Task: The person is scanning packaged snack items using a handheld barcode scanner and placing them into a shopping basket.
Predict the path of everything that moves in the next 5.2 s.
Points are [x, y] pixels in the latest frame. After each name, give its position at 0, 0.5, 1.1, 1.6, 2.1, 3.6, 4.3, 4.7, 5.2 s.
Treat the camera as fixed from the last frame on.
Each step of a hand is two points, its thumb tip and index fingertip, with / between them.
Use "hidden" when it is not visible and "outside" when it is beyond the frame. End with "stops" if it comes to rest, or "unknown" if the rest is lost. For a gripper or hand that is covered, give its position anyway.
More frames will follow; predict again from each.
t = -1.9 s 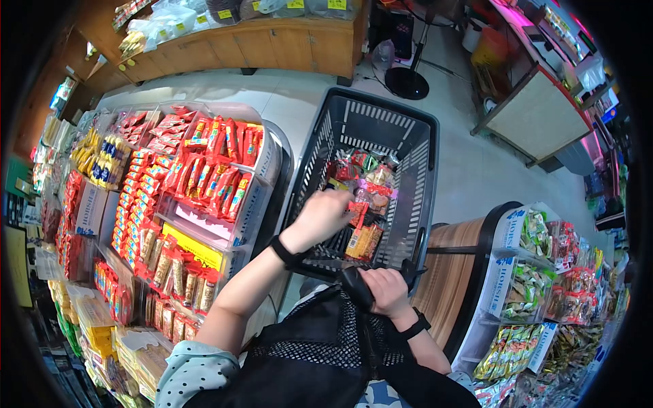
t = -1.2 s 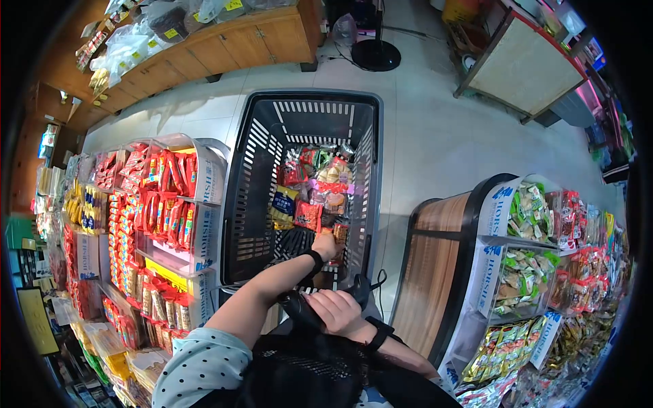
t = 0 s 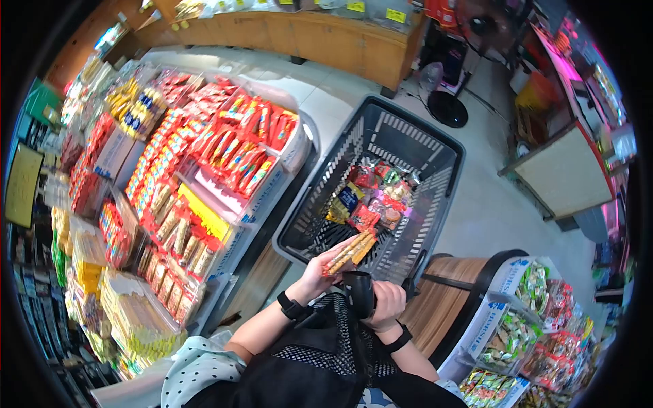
dark gray plastic shopping basket: [375, 194] [354, 204] [351, 213] [352, 207] [377, 197] [353, 206] [345, 211] [366, 202] [381, 202]
black handheld barcode scanner: [359, 293] [367, 271] [365, 276] [362, 280] [364, 288] [358, 285] [356, 284] [355, 288] [445, 296]
red-edged clear cereal bar packs: [349, 253] [202, 256] [164, 283] [156, 273] [156, 273] [156, 273] [156, 273] hidden hidden
orange-edged cereal bar pack: [360, 246] [360, 246] [360, 246] [360, 246] [368, 244] [263, 243] [174, 298] hidden hidden
left hand: [340, 246]/[356, 236] [189, 264]/[182, 241] [161, 285]/[158, 277] [178, 242]/[172, 228] [373, 254]/[359, 245] [250, 257]/[240, 244] [174, 312]/[164, 304] [217, 246]/[208, 229] [301, 213]/[294, 194]
right hand: [361, 295]/[372, 280] [366, 278]/[377, 266] [365, 283]/[375, 270] [358, 283]/[374, 270] [369, 286]/[381, 276] [354, 289]/[368, 273] [344, 293]/[367, 272] [355, 289]/[370, 278] [428, 293]/[442, 296]

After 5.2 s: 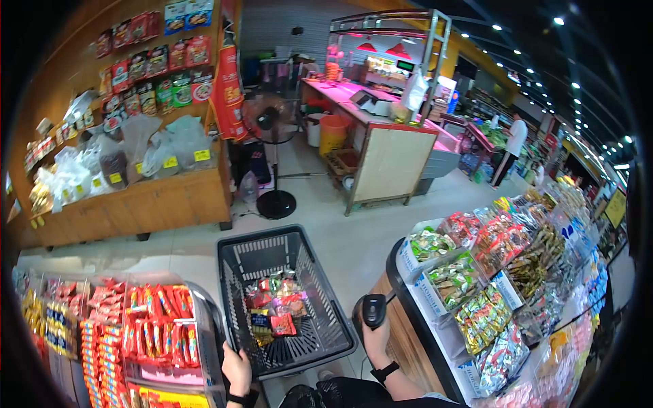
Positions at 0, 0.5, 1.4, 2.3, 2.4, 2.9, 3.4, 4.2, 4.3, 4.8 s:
dark gray plastic shopping basket: [281, 301] [277, 300] [283, 265] [241, 249] [241, 251] [235, 244] [228, 228] [221, 217] [216, 214] [191, 215]
black handheld barcode scanner: [373, 310] [354, 311] [328, 252] [302, 227] [302, 227] [286, 207] [264, 192] [250, 185] [243, 182] [213, 183]
left hand: [240, 348]/[225, 339] [248, 360]/[230, 352] [260, 322]/[245, 326] [240, 301]/[231, 302] [240, 303]/[230, 304] [252, 289]/[240, 293] [258, 269]/[247, 276] [251, 248]/[254, 257] [245, 243]/[248, 250] [211, 243]/[216, 250]
right hand: [362, 319]/[372, 312] [341, 319]/[356, 314] [322, 263]/[335, 251] [292, 240]/[302, 232] [292, 240]/[301, 231] [280, 219]/[288, 209] [262, 202]/[267, 195] [250, 193]/[252, 188] [243, 190]/[245, 186] [212, 192]/[213, 186]

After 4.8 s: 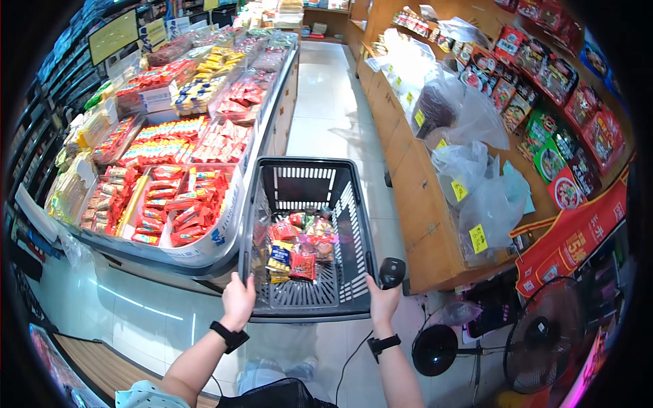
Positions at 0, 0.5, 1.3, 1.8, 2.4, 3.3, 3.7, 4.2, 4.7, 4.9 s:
dark gray plastic shopping basket: [308, 240] [310, 226] [318, 200] [316, 193] [320, 189] [323, 206] [321, 196] [319, 189] stops
black handheld barcode scanner: [392, 272] [395, 253] [396, 229] [396, 215] [397, 211] [397, 210] [395, 210] [392, 197] [391, 189] [390, 188]
stool with chrome ring base: hidden [292, 311] [306, 286] [306, 275] [312, 266] [315, 270] [312, 264] [310, 254] [309, 247] [307, 245]
left hand: [251, 274]/[240, 280] [258, 257]/[248, 262] [266, 228]/[256, 232] [270, 212]/[260, 216] [274, 207]/[262, 212] [275, 203]/[262, 210] [273, 198]/[260, 204] [275, 188]/[263, 195] [280, 180]/[269, 187] [281, 179]/[269, 186]
right hand: [369, 274]/[388, 273] [373, 254]/[394, 255] [375, 227]/[395, 235] [376, 212]/[394, 217] [377, 208]/[392, 217] [376, 207]/[393, 218] [374, 205]/[392, 217] [373, 193]/[380, 208] [371, 185]/[386, 199] [369, 183]/[383, 199]

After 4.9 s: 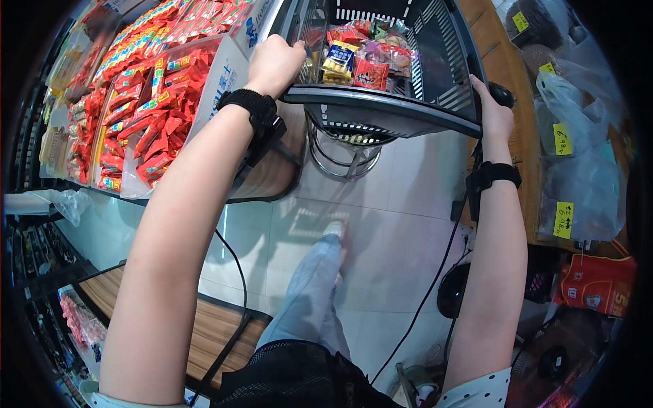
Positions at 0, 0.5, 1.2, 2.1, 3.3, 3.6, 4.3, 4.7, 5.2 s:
dark gray plastic shopping basket: [380, 56] [377, 44] [383, 18] [388, 4] outside outside outside outside outside
black handheld barcode scanner: [500, 96] [498, 85] [493, 57] [490, 40] [479, 25] [474, 7] outside outside outside
stool with chrome ring base: [345, 156] [346, 140] [351, 101] [352, 71] [358, 45] [367, 21] outside outside outside
left hand: [302, 40]/[283, 51] [305, 34]/[288, 45] [316, 8]/[300, 16] outside outside outside outside outside outside
right hand: [471, 75]/[482, 105] [469, 64]/[485, 95] [466, 38]/[480, 66] [463, 24]/[481, 45] [453, 10]/[473, 31] outside/[467, 12] outside outside outside

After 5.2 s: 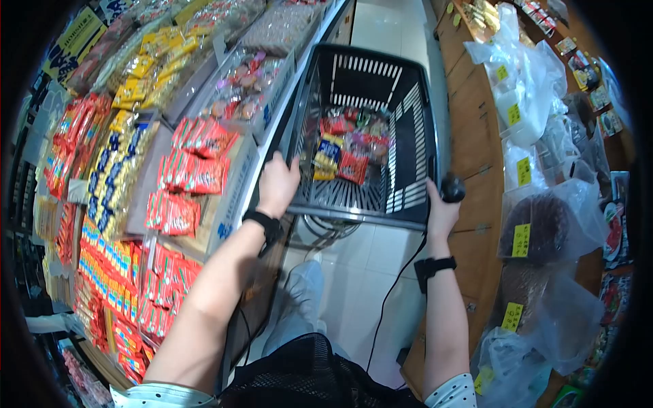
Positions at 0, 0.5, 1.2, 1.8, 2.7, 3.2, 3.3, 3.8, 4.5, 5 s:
dark gray plastic shopping basket: [362, 138] [364, 117] [369, 117] [367, 123] [368, 116] [367, 106] [367, 106] [363, 113] [362, 117] [367, 114]
black handheld barcode scanner: [452, 190] [450, 177] [448, 181] [446, 172] [449, 163] [421, 148] [411, 154] [394, 182] [388, 179] [392, 173]
red square snack packet: [352, 167] [352, 167] [352, 167] [352, 167] [377, 141] [389, 126] [380, 121] [261, 111] [185, 213] [191, 213]
left hand: [297, 155]/[283, 161] [298, 143]/[287, 151] [303, 141]/[288, 145] [373, 114]/[360, 87] [372, 123]/[385, 112] [378, 117]/[396, 98] [366, 114]/[381, 94] [250, 110]/[250, 89] [209, 201]/[202, 187] [345, 209]/[362, 179]
right hand: [429, 179]/[451, 184] [428, 168]/[447, 173] [430, 174]/[442, 172] [423, 176]/[430, 174] [430, 165]/[438, 159] [422, 164]/[429, 148] [414, 168]/[422, 157] [403, 190]/[403, 179] [399, 180]/[399, 179] [405, 179]/[404, 177]

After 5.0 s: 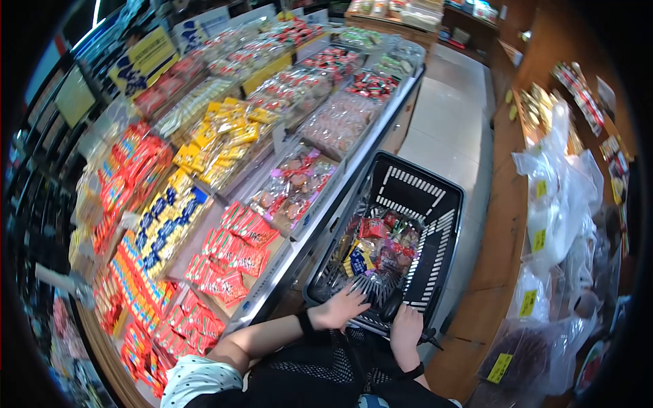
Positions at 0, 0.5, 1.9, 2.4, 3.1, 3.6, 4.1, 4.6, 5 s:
dark gray plastic shopping basket: [390, 247] [377, 255] [384, 252] stops
black handheld barcode scanner: [393, 305] [389, 308] [409, 307] [374, 305] [369, 299] [380, 301] [402, 292] [399, 297] [391, 290]
red square snack packet: [373, 228] [373, 228] [384, 236] [304, 273] [248, 259] stops
blue and yellow snack packet: [356, 261] [356, 261] [356, 261] [356, 261] [356, 261] [356, 261] [349, 259] [361, 255] [343, 268]
left hand: [346, 322]/[367, 303] [326, 323]/[336, 317] [377, 234]/[396, 226] [312, 274]/[316, 251] [245, 239]/[228, 250] [297, 230]/[277, 216] [362, 263]/[359, 250] [368, 241]/[375, 237] [335, 266]/[355, 252]
right hand: [401, 312]/[402, 310] [393, 323]/[401, 305] [403, 316]/[415, 305] [378, 313]/[381, 298] [375, 307]/[376, 296] [386, 308]/[388, 294] [398, 303]/[407, 292] [398, 308]/[404, 294] [393, 305]/[395, 290]

